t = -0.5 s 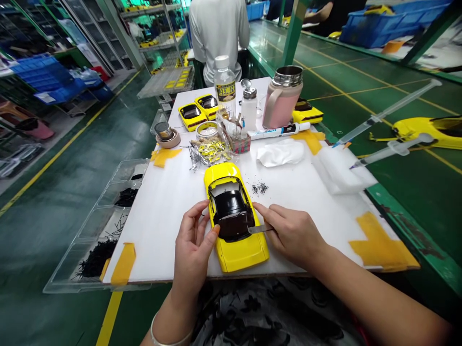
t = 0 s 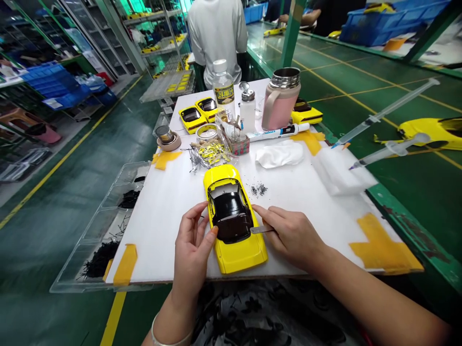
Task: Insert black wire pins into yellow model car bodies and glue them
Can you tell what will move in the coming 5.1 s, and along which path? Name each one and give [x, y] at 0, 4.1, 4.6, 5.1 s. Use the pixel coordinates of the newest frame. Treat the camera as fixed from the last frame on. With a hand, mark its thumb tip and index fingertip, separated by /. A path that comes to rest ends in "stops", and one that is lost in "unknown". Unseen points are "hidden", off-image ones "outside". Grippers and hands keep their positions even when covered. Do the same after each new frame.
yellow model car body: [440, 133] [253, 231] [250, 229] [250, 229]
metal tweezers: [267, 228] [217, 192] [272, 174] [288, 179]
left hand: [216, 225]/[205, 207] [187, 231]/[190, 227] [179, 162]/[181, 156] [199, 151]/[194, 150]
right hand: [272, 223]/[252, 207] [210, 205]/[228, 198] [254, 175]/[254, 180] [271, 176]/[268, 183]

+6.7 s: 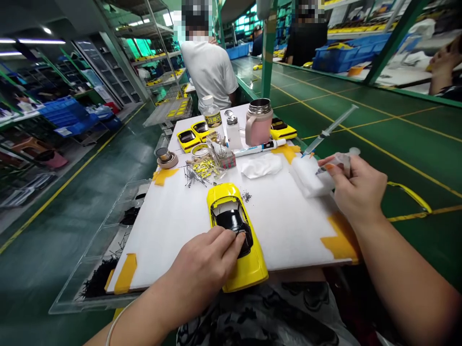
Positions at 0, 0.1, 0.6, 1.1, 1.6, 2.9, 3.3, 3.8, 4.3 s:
metal tweezers: [341, 167] [358, 166] [367, 189] [379, 198] [355, 217] [275, 262] [296, 247] [303, 232] [283, 230]
glue syringe with purple needle: [338, 161] [373, 159] [349, 177] [345, 195] [323, 222] [248, 261] [270, 254] [280, 242] [275, 236]
left hand: [232, 252]/[245, 236] [238, 255]/[251, 238] [244, 260]/[260, 248] [234, 247]/[248, 226] [227, 244]/[245, 219] [195, 206]/[198, 200] stops
right hand: [328, 166]/[323, 162] [346, 157]/[337, 156] [337, 176]/[340, 166] [326, 199]/[336, 192] [351, 200]/[325, 230] [263, 250]/[257, 270] [284, 234]/[283, 250] [293, 220]/[291, 231] [262, 233]/[261, 254]

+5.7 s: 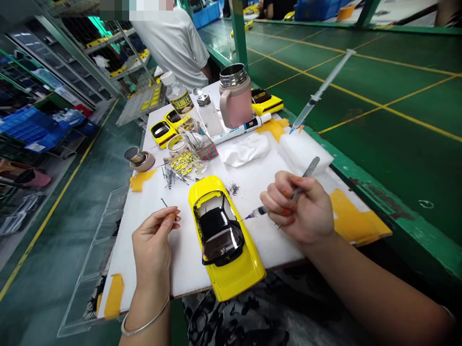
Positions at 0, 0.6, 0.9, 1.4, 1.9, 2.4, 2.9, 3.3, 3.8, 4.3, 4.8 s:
metal tweezers: [300, 187] [348, 119] outside hidden hidden hidden hidden hidden hidden [260, 274] [312, 218]
glue syringe with purple needle: [276, 205] [329, 130] [333, 131] stops
thin black wire pin: [165, 205] [163, 207] [170, 247] [238, 308] [225, 269] [218, 258] [218, 258] [223, 259] [229, 255] [229, 258] hidden
left hand: [177, 213]/[175, 208] [170, 212]/[166, 206] [170, 252]/[168, 247] [225, 317]/[236, 312] [199, 284]/[202, 275] [194, 268]/[199, 262] [195, 264]/[195, 251] [208, 264]/[179, 232] [213, 259]/[191, 219] [215, 259]/[191, 221] [203, 255]/[185, 222]
right hand: [292, 178]/[293, 195] [340, 86]/[324, 117] [415, 118]/[406, 111] [244, 309]/[240, 311] [250, 260]/[248, 269] [239, 256]/[239, 263] [240, 253]/[238, 261] [242, 249]/[239, 253] [253, 239]/[246, 239] [248, 255]/[241, 253] [289, 204]/[269, 210]

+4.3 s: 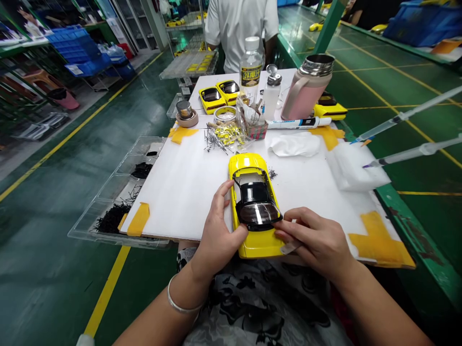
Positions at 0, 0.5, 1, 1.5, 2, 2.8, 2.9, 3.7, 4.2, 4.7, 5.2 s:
metal tweezers: [290, 248] [366, 219] [382, 206] [314, 174] [304, 177] [321, 169] [321, 170] [310, 177] stops
left hand: [244, 223]/[235, 182] [243, 212]/[230, 181] [250, 219]/[236, 183] [235, 212]/[225, 188] [233, 213]/[226, 192] [233, 215]/[226, 193] stops
right hand: [281, 229]/[273, 226] [344, 200]/[314, 201] [329, 202]/[330, 204] [287, 174]/[287, 175] [283, 176]/[280, 178] [294, 168]/[295, 170] [293, 168]/[294, 170] [288, 176]/[286, 178] stops

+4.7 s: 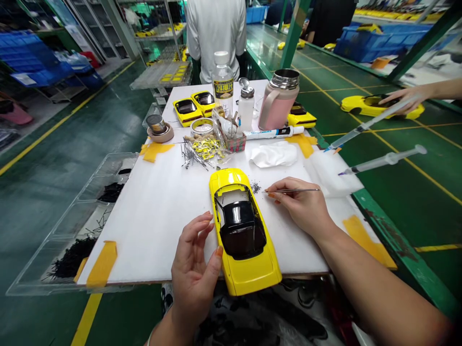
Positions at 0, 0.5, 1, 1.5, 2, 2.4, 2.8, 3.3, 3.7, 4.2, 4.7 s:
metal tweezers: [291, 190] [291, 189] [292, 190] [297, 196] [294, 203] [296, 203] [286, 230] [281, 242] [285, 242] [277, 244] [284, 241]
right hand: [273, 192]/[268, 192] [272, 191]/[269, 192] [272, 192]/[269, 192] [275, 208]/[272, 210] [276, 214]/[270, 218] [276, 214]/[273, 217] [288, 228]/[268, 213] [283, 237]/[264, 216] stops

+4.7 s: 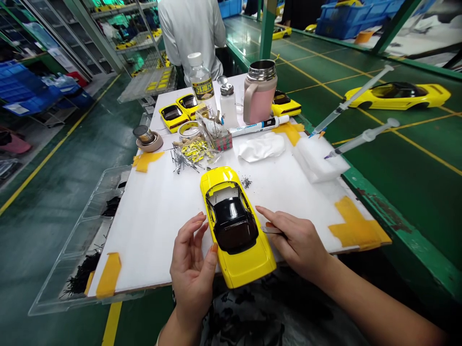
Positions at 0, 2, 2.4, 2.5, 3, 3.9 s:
yellow model car body: [397, 96] [416, 100] hidden hidden hidden [227, 237]
metal tweezers: [276, 231] hidden hidden hidden hidden [281, 187]
right hand: [276, 227]/[256, 209] [399, 97]/[406, 101] unknown

